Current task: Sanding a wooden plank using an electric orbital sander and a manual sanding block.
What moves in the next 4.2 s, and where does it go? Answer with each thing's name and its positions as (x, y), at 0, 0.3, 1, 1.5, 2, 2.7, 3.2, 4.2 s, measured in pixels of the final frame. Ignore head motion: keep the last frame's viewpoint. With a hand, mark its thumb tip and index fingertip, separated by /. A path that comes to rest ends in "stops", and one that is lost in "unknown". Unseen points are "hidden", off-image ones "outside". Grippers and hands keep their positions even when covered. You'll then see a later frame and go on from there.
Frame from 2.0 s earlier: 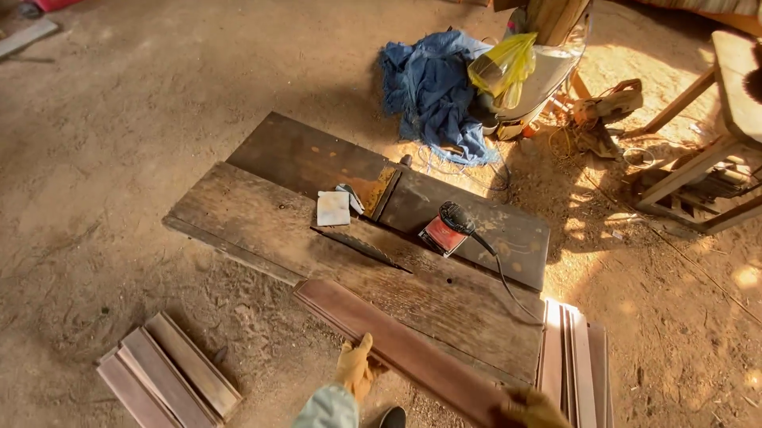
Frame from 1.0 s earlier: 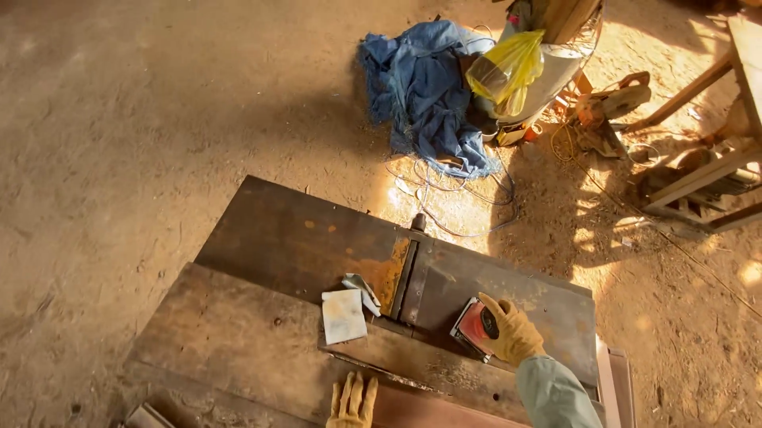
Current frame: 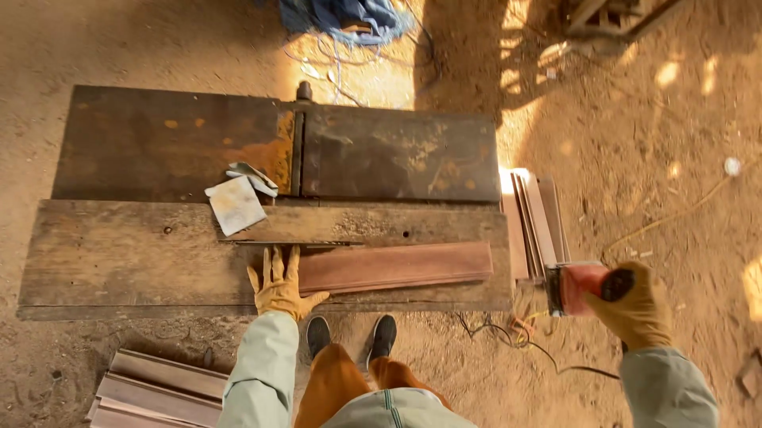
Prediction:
red and black electric sander: (586, 288) (513, 275) (469, 265) (393, 266) (414, 263) (465, 257) (378, 267) (477, 247)
right hand: (587, 296)/(619, 272) (517, 283)/(544, 256) (470, 270)/(496, 243) (388, 266)/(411, 243) (408, 259)/(432, 241) (471, 261)/(490, 236) (373, 262)/(394, 242) (479, 245)/(497, 224)

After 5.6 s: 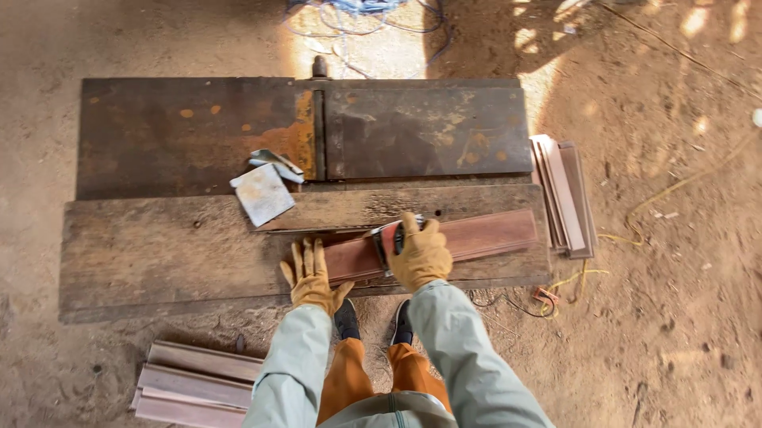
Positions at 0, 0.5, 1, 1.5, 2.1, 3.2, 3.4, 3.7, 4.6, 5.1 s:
red and black electric sander: (393, 243) (425, 237) (516, 225) (472, 230) (394, 250) (406, 244) (440, 234) (497, 227) (438, 232) (383, 251)
left hand: (353, 284)/(314, 239) (351, 283)/(312, 240) (354, 287)/(314, 242) (350, 288)/(311, 244) (348, 298)/(306, 243) (348, 303)/(306, 243) (347, 290)/(307, 242) (347, 286)/(307, 241) (345, 288)/(306, 242) (341, 301)/(299, 243)
right hand: (387, 239)/(405, 220) (417, 230)/(437, 217) (517, 226)/(538, 201) (473, 232)/(490, 203) (386, 247)/(407, 227) (399, 234)/(420, 219) (439, 228)/(458, 210) (502, 224)/(520, 201) (438, 232)/(453, 206) (378, 247)/(394, 223)

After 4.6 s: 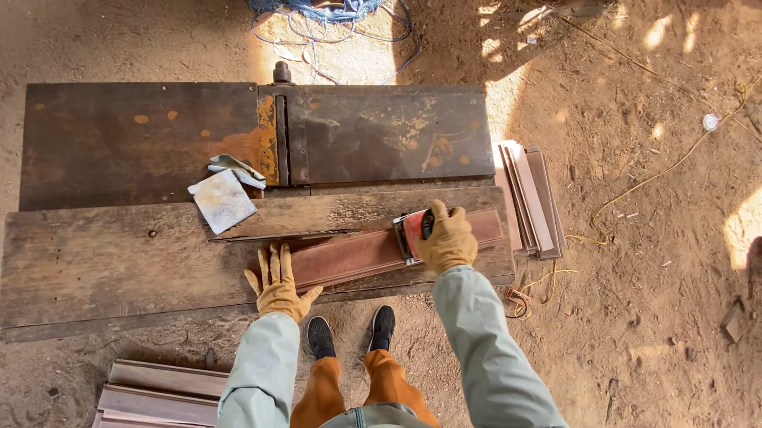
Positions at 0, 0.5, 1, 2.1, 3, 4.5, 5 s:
red and black electric sander: (416, 233) (360, 251) (329, 259) (430, 237) (458, 231) (346, 257) (442, 234)
left hand: (323, 291)/(283, 245) (319, 304)/(276, 245) (320, 310)/(275, 245) (320, 300)/(274, 245) (323, 301)/(277, 245) (321, 312)/(275, 247) (321, 311)/(277, 246)
right hand: (415, 232)/(430, 206) (355, 248)/(371, 223) (321, 257)/(341, 234) (432, 233)/(448, 215) (460, 233)/(474, 206) (341, 255)/(360, 231) (444, 234)/(461, 209)

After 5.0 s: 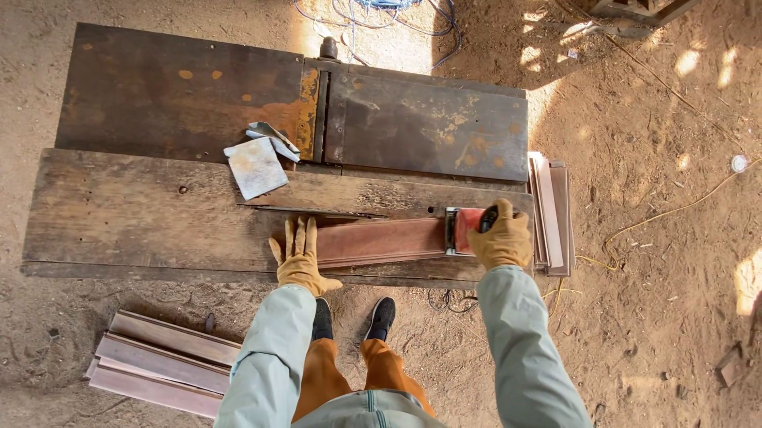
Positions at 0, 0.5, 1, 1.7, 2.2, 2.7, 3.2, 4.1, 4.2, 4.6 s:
red and black electric sander: (472, 228) (520, 226) (480, 225) (392, 232) (352, 241) (356, 240) (466, 229) (490, 224) (475, 224) (413, 232)
right hand: (473, 228)/(494, 206) (525, 230)/(546, 203) (481, 229)/(502, 198) (395, 238)/(407, 206) (353, 246)/(368, 218) (350, 239)/(373, 214) (473, 229)/(491, 207) (494, 228)/(513, 198) (479, 228)/(496, 199) (417, 236)/(428, 205)

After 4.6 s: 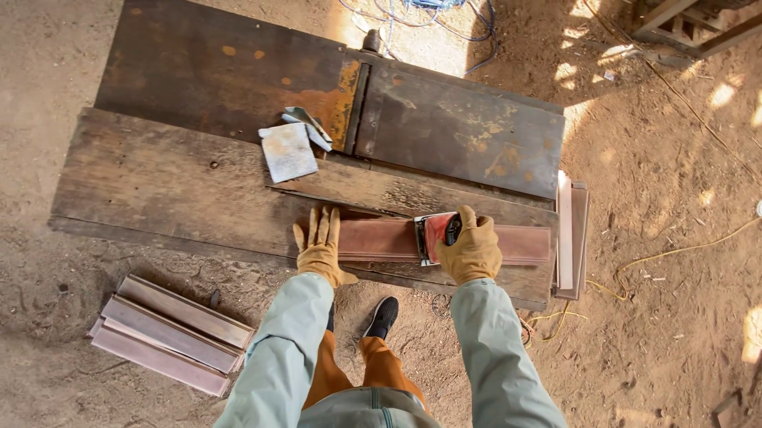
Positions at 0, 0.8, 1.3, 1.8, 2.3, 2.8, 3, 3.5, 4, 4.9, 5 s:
red and black electric sander: (438, 235) (370, 236) (437, 234) (522, 238) (521, 237) (449, 236) (421, 237) (371, 238) (442, 237) (554, 241) (570, 248)
left hand: (356, 282)/(330, 209) (352, 283)/(326, 211) (353, 285)/(327, 211) (355, 284)/(329, 210) (353, 284)/(328, 210) (354, 283)/(328, 209) (352, 284)/(326, 210) (345, 286)/(322, 210) (349, 286)/(325, 211) (394, 275)/(374, 232) (430, 271)/(419, 220)
right hand: (442, 239)/(457, 210) (363, 235)/(389, 211) (434, 232)/(461, 210) (527, 240)/(552, 216) (523, 241)/(545, 216) (452, 241)/(470, 211) (424, 243)/(442, 211) (369, 241)/(390, 215) (446, 235)/(467, 213) (558, 244)/(581, 221) (572, 256)/(599, 234)

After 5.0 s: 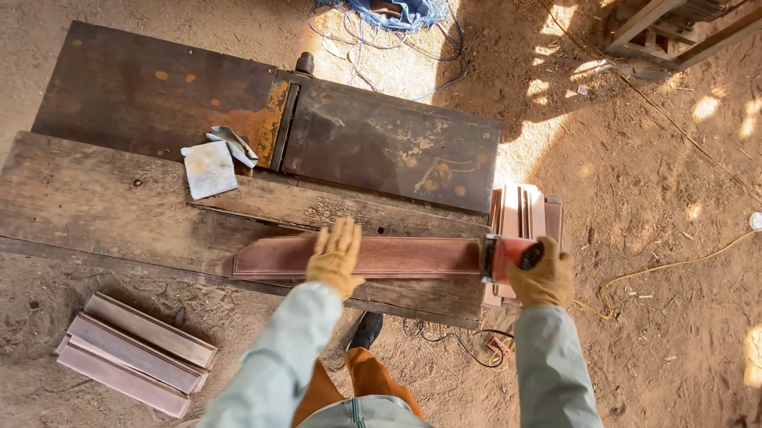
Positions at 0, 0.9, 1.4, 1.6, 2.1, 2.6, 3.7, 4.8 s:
reddish wooden plank: (364, 258) (303, 179) (357, 259) (359, 258) (357, 261) (346, 258) (353, 256) (356, 255)
red and black electric sander: (511, 258) (589, 322) (566, 306) (516, 286) (411, 256) (377, 252) (445, 247) (366, 249)
left hand: (361, 280)/(351, 229) (342, 220)/(334, 227) (358, 275)/(369, 286) (339, 279)/(322, 260) (279, 293)/(258, 233) (282, 291)/(260, 227) (293, 292)/(268, 229) (290, 291)/(264, 229)
right hand: (511, 266)/(540, 242) (595, 328)/(632, 322) (582, 310)/(609, 301) (517, 297)/(552, 274) (411, 260)/(430, 227) (380, 257)/(399, 225) (448, 252)/(467, 223) (369, 253)/(383, 221)

